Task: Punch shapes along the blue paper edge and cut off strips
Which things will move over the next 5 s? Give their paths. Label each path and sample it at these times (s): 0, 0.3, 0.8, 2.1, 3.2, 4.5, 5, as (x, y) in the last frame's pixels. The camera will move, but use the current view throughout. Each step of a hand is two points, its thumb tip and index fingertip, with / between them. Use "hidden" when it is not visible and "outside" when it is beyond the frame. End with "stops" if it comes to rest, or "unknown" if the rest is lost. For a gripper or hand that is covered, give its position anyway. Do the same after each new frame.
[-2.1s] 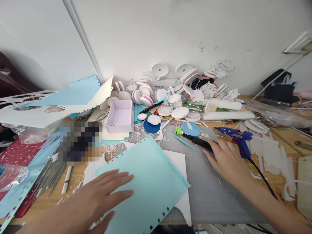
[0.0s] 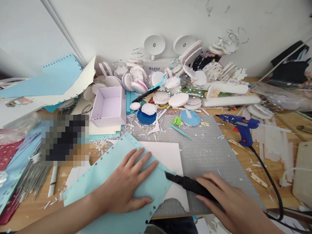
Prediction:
blue paper sheet with punched edges: (120, 188) (120, 187) (120, 187) hidden (128, 188) (139, 198) (149, 197)
black utility knife: (196, 187) (196, 188) (200, 186) (181, 171) (156, 141) (226, 151) (226, 151)
right hand: (201, 197)/(195, 182) (204, 199)/(196, 184) (203, 193)/(196, 179) (183, 177)/(180, 166) (158, 145)/(158, 138) (181, 170)/(180, 170) (190, 170)/(185, 174)

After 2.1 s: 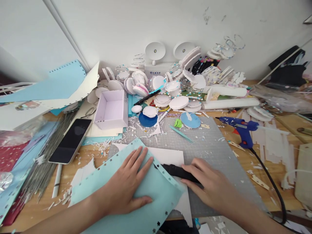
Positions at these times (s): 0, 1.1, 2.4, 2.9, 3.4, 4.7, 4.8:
blue paper sheet with punched edges: hidden (131, 189) (142, 199) (151, 199) (161, 196) (165, 180) (164, 176)
black utility knife: (183, 173) (158, 144) (227, 153) stops
green craft punch: (178, 123) (178, 123) (178, 123) (178, 123) (178, 123) (178, 128) (167, 134)
right hand: (185, 179)/(182, 168) (159, 147)/(160, 140) (182, 172)/(181, 172) (191, 171)/(187, 175) (204, 182)/(197, 181) (174, 134)/(169, 125) (164, 145)/(159, 133)

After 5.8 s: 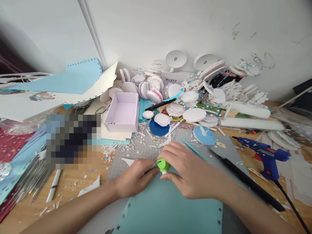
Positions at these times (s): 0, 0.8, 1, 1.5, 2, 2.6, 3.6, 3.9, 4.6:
blue paper sheet with punched edges: (171, 208) (166, 209) (166, 208) (167, 203) (162, 203) (162, 202) (165, 202) (165, 202) (163, 216)
green craft punch: (163, 165) (160, 168) (161, 164) (163, 159) (160, 165) (157, 158) (160, 157) (161, 164) (164, 181)
teal tweezers: (194, 150) (194, 150) (194, 150) (194, 150) (194, 150) (194, 150) (194, 150) (194, 150) (205, 151)
left hand: (159, 168)/(152, 178) (165, 184)/(156, 172) (165, 181)/(159, 166) (158, 165)/(149, 176) (163, 175)/(163, 160) (161, 167)/(160, 158) (158, 164)/(161, 164) (161, 173)/(163, 160) (162, 189)/(171, 171)
right hand: (164, 174)/(165, 171) (164, 175)/(163, 174) (163, 171)/(163, 170) (163, 169)/(160, 161) (157, 167)/(162, 167) (160, 166)/(156, 157) (163, 168)/(160, 159) (186, 149)/(185, 145) (196, 157)/(196, 155)

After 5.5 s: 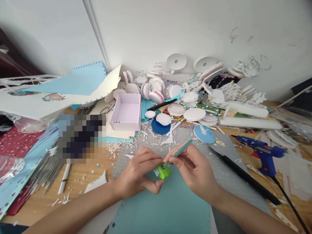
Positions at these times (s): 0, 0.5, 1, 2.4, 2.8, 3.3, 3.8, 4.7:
blue paper sheet with punched edges: (163, 205) (163, 202) (162, 202) (168, 197) (166, 200) (166, 191) (165, 192) (164, 193)
green craft punch: (164, 171) (160, 163) (160, 163) (156, 154) (155, 154) (169, 149) (163, 149) (165, 153)
teal tweezers: (179, 151) (180, 151) (179, 150) (197, 142) stops
left hand: (164, 180)/(169, 163) (168, 174)/(166, 156) (167, 173)/(167, 158) (162, 155)/(159, 161) (159, 151)/(157, 161) (154, 149)/(152, 162) (152, 151)/(151, 162) (153, 156)/(158, 160)
right hand: (171, 156)/(171, 158) (170, 155)/(168, 155) (170, 155)/(168, 157) (191, 140)/(193, 141) (153, 168)/(151, 154) (163, 160)/(165, 150) (159, 160)/(159, 150) (160, 162)/(164, 158)

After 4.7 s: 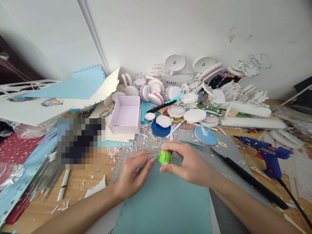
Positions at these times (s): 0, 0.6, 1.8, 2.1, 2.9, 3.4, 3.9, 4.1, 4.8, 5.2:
green craft punch: (165, 157) (162, 160) (157, 156) (158, 157) (160, 164) (159, 159) (161, 162) stops
teal tweezers: (195, 145) (195, 145) (195, 145) (195, 145) (195, 145) (188, 141) (189, 127) (186, 129) (193, 131) (182, 154)
left hand: (153, 160)/(158, 164) (167, 182)/(160, 159) (158, 161)/(157, 153) (157, 164)/(159, 153) (161, 171)/(161, 158) (161, 165)/(159, 156) (163, 170)/(163, 157) stops
right hand: (160, 167)/(164, 163) (160, 169)/(162, 166) (158, 169)/(153, 153) (164, 151)/(159, 143) (162, 160)/(160, 157) (180, 141)/(176, 140) (192, 126)/(191, 124) (188, 129)/(187, 126) (182, 131)/(180, 131) (170, 156)/(172, 157)

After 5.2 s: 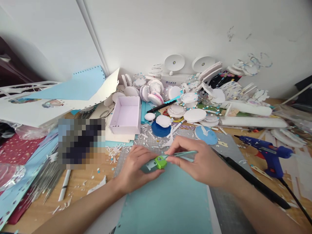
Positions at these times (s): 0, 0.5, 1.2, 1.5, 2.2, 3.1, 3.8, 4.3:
green craft punch: (160, 162) (159, 161) (158, 159) (158, 160) (152, 152) (151, 151) (158, 165) (157, 163)
teal tweezers: (181, 154) (177, 156) (174, 155) (178, 148) (189, 126) hidden (190, 155) (187, 157)
left hand: (163, 169)/(163, 158) (163, 168)/(161, 158) (161, 165)/(158, 159) (162, 166)/(158, 158) (151, 150)/(150, 161) (153, 160)/(153, 148) (160, 177)/(162, 157) (159, 174)/(160, 155)
right hand: (170, 156)/(172, 157) (167, 156)/(168, 159) (166, 153)/(166, 157) (168, 148)/(170, 151) (191, 130)/(190, 134) (169, 163)/(175, 171) (186, 154)/(187, 157) (177, 161)/(179, 157)

